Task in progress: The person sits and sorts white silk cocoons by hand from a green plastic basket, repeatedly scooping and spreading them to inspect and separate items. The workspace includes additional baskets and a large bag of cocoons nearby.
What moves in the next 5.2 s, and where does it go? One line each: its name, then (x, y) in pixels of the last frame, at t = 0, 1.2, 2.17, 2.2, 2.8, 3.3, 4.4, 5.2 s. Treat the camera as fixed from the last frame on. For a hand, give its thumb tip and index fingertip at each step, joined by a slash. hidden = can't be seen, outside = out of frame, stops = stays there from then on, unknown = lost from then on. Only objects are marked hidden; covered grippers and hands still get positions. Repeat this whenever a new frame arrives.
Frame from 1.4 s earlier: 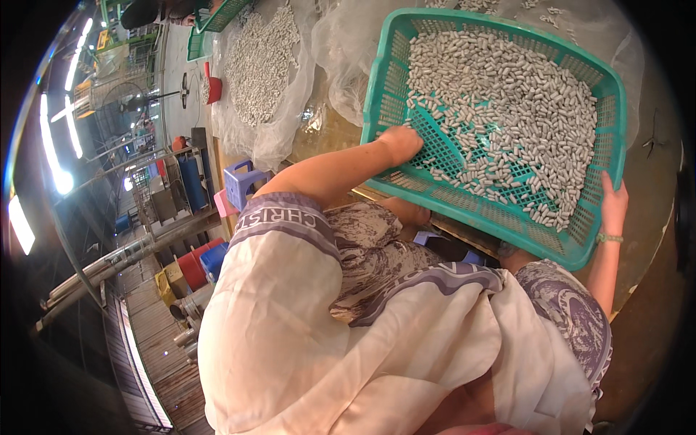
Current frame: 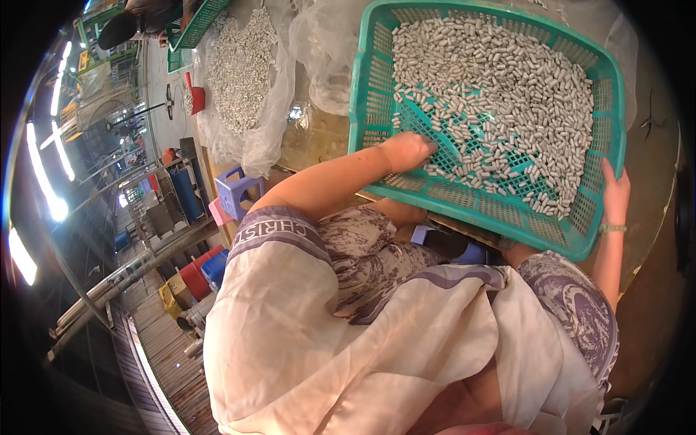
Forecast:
left hand: (424, 161)/(424, 152) (399, 114)/(399, 114) (398, 112)/(401, 110) (399, 113)/(400, 112) (398, 26)/(400, 26) (438, 35)/(436, 14) (530, 132)/(535, 102) (541, 137)/(548, 105)

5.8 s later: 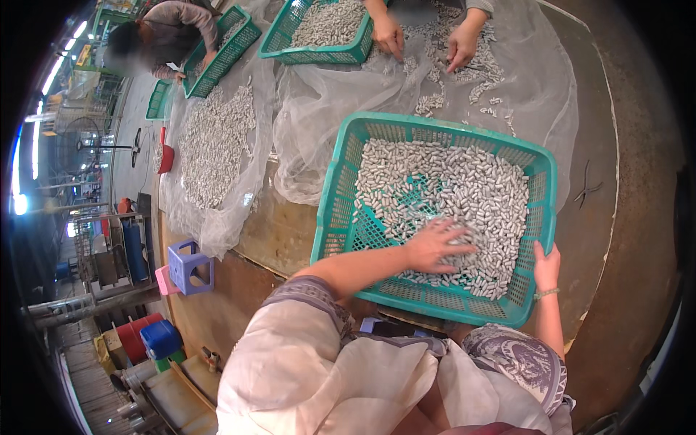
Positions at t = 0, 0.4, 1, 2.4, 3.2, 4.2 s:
left hand: (454, 268)/(471, 247) (446, 201)/(451, 178) (473, 230)/(483, 206) (464, 210)/(475, 187) (459, 203)/(457, 178) (492, 247)/(500, 215)

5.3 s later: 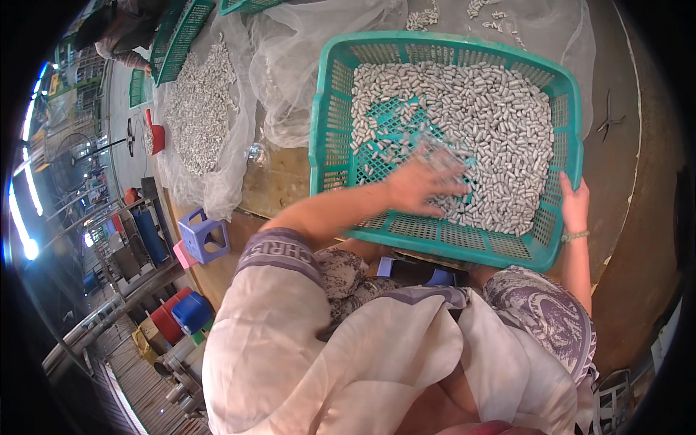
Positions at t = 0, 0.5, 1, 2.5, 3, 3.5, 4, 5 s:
green plastic basket: (447, 147) (447, 146) (449, 143) (424, 145) (446, 140) (448, 142) (442, 143) (443, 143)
pile of white silk cocoons: (468, 136) (464, 136) (469, 130) (447, 112) (467, 114) stops
left hand: (446, 205)/(466, 185) (427, 155)/(438, 129) (456, 132)/(476, 109) (323, 99)/(314, 108) (401, 100)/(376, 75) (425, 125)/(423, 92) (438, 126)/(444, 98) (501, 185)/(513, 171)
right hand: (562, 173)/(561, 171) (562, 172)/(561, 170) (565, 174)/(564, 171) (585, 167)/(586, 155) (571, 162)/(574, 151) (569, 164)/(570, 157) stops

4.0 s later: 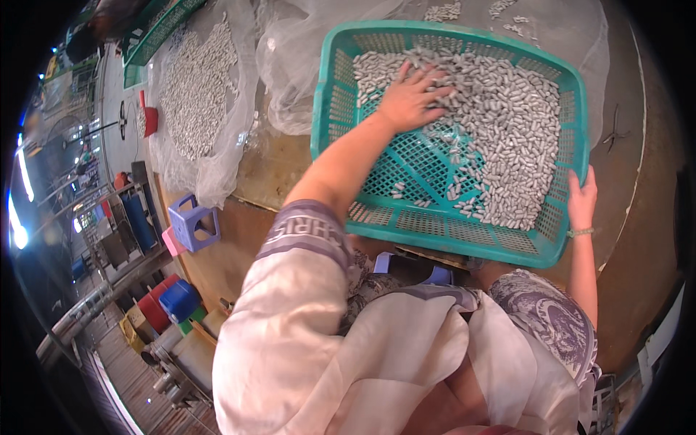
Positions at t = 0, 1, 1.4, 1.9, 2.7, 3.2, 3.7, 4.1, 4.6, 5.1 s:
left hand: (450, 123)/(458, 96) (507, 187)/(520, 174) (505, 201)/(514, 191) (499, 175)/(507, 166) (501, 206)/(500, 196) (479, 140)/(476, 129) (485, 146)/(483, 138) (479, 143)/(481, 139) (471, 157)/(472, 156) (446, 183)/(452, 178)

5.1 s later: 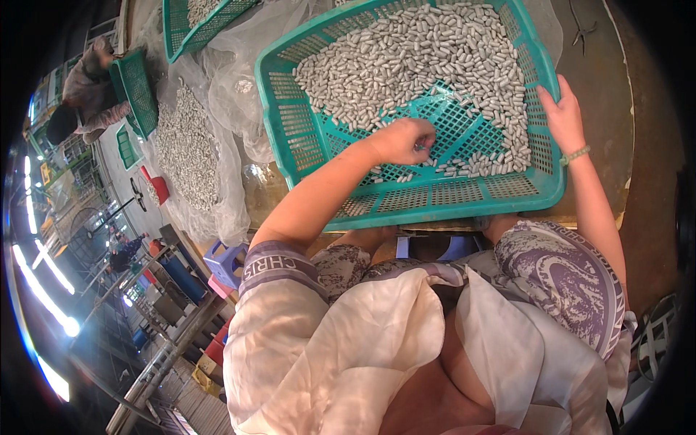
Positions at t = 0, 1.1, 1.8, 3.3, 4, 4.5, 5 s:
left hand: (424, 154)/(428, 147) (444, 159)/(447, 154) (450, 154)/(455, 150) (458, 173)/(463, 169) (454, 172)/(457, 171) (400, 180)/(403, 171) (395, 163)/(392, 155)

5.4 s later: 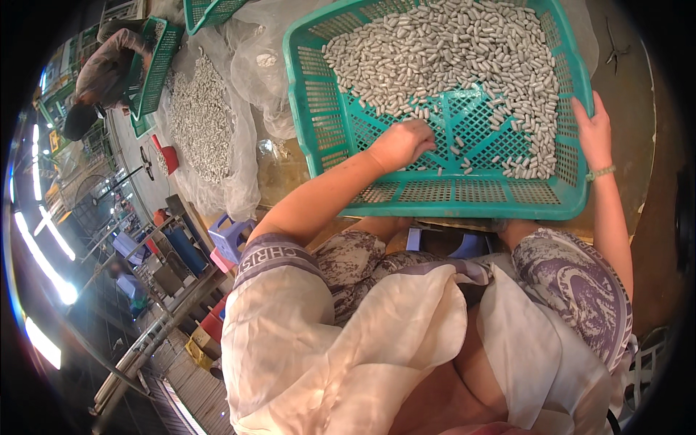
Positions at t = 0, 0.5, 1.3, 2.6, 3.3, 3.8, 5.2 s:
pile of white silk cocoons: (451, 61) (450, 62) (450, 63) (451, 61) (453, 60) (456, 57) (464, 70)
left hand: (431, 147)/(428, 141) (406, 142)/(403, 135) (391, 165)/(391, 159) (417, 116)/(414, 111) (438, 87)/(440, 88) (450, 88)/(452, 86) (484, 132)/(485, 107)

